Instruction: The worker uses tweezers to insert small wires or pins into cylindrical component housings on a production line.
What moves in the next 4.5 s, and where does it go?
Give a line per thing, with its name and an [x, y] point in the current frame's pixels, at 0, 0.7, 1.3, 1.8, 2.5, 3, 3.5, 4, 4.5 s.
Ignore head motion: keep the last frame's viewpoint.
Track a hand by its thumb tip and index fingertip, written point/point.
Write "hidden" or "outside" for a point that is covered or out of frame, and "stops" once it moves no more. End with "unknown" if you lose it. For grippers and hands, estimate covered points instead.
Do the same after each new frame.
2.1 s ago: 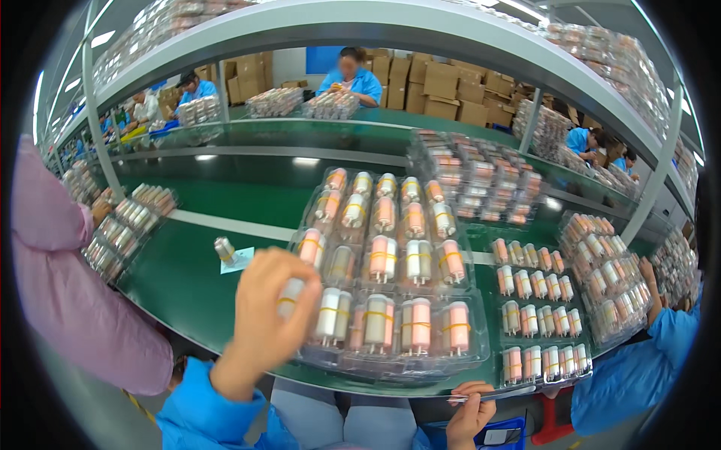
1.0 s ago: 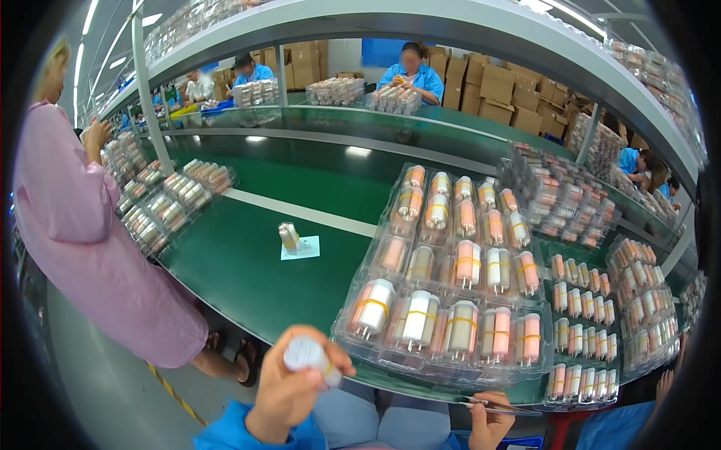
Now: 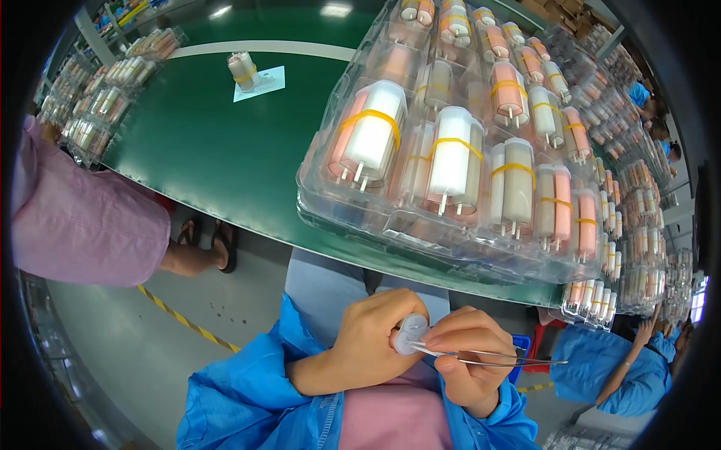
metal tweezers: [491, 358] [490, 353] [493, 354] [497, 342] [495, 345] [496, 351] [492, 356] [492, 351] [499, 339]
left hand: [432, 334]/[419, 325] [424, 332]/[418, 322] [423, 332]/[418, 321] [425, 341]/[419, 328] [430, 350]/[424, 334] [430, 348]/[423, 333] [427, 339]/[421, 329] [426, 346]/[429, 320] [436, 338]/[428, 316]
right hand: [423, 362]/[432, 341] [422, 352]/[430, 339] [415, 349]/[422, 339] [442, 349]/[446, 327] [428, 346]/[438, 334] [429, 344]/[434, 336] [433, 346]/[441, 334] [445, 347]/[450, 330] [446, 343]/[451, 325]

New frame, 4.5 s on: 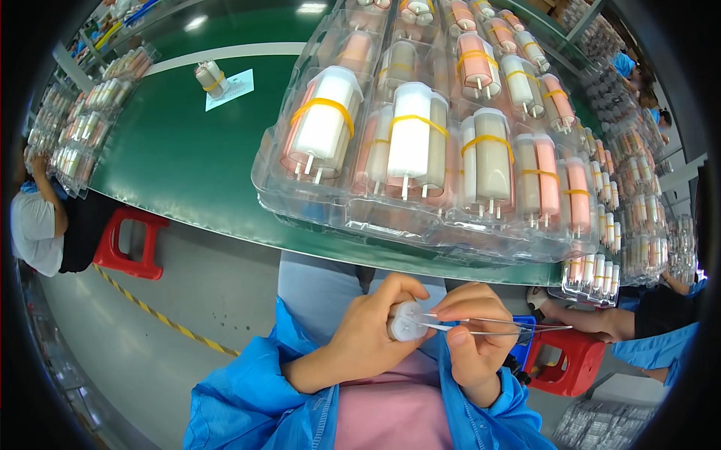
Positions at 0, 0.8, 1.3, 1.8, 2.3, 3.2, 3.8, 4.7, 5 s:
rubber-banded bundle of cylindrical housings with pale cap: [407, 322] [404, 325] [406, 325] [408, 324] [406, 324] [404, 322] [406, 330] [411, 342] [414, 341]
metal tweezers: [493, 326] [485, 335] [487, 340] [489, 355] [492, 338] [486, 337] [489, 339] [493, 358] [498, 355]
left hand: [430, 329]/[419, 307] [418, 321]/[413, 313] [418, 322]/[415, 312] [414, 319]/[413, 309] [423, 321]/[413, 314] [423, 328]/[415, 306] [425, 334]/[419, 316] [435, 346]/[427, 327] [432, 343]/[427, 326]
right hand: [437, 334]/[441, 315] [415, 340]/[423, 327] [412, 343]/[423, 330] [409, 343]/[419, 333] [430, 344]/[436, 323] [427, 342]/[431, 323] [425, 344]/[430, 326] [423, 369]/[430, 352] [430, 363]/[438, 344]

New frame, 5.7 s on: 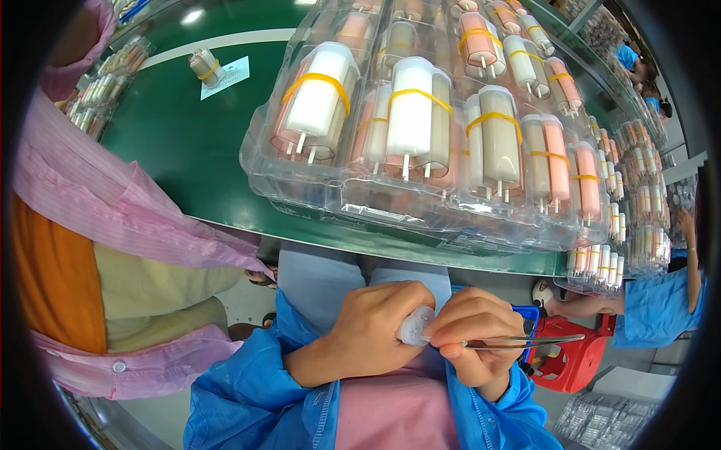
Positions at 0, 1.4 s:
metal tweezers: [505, 342] [501, 314]
right hand: [430, 350]/[436, 334] [449, 324]/[449, 309]

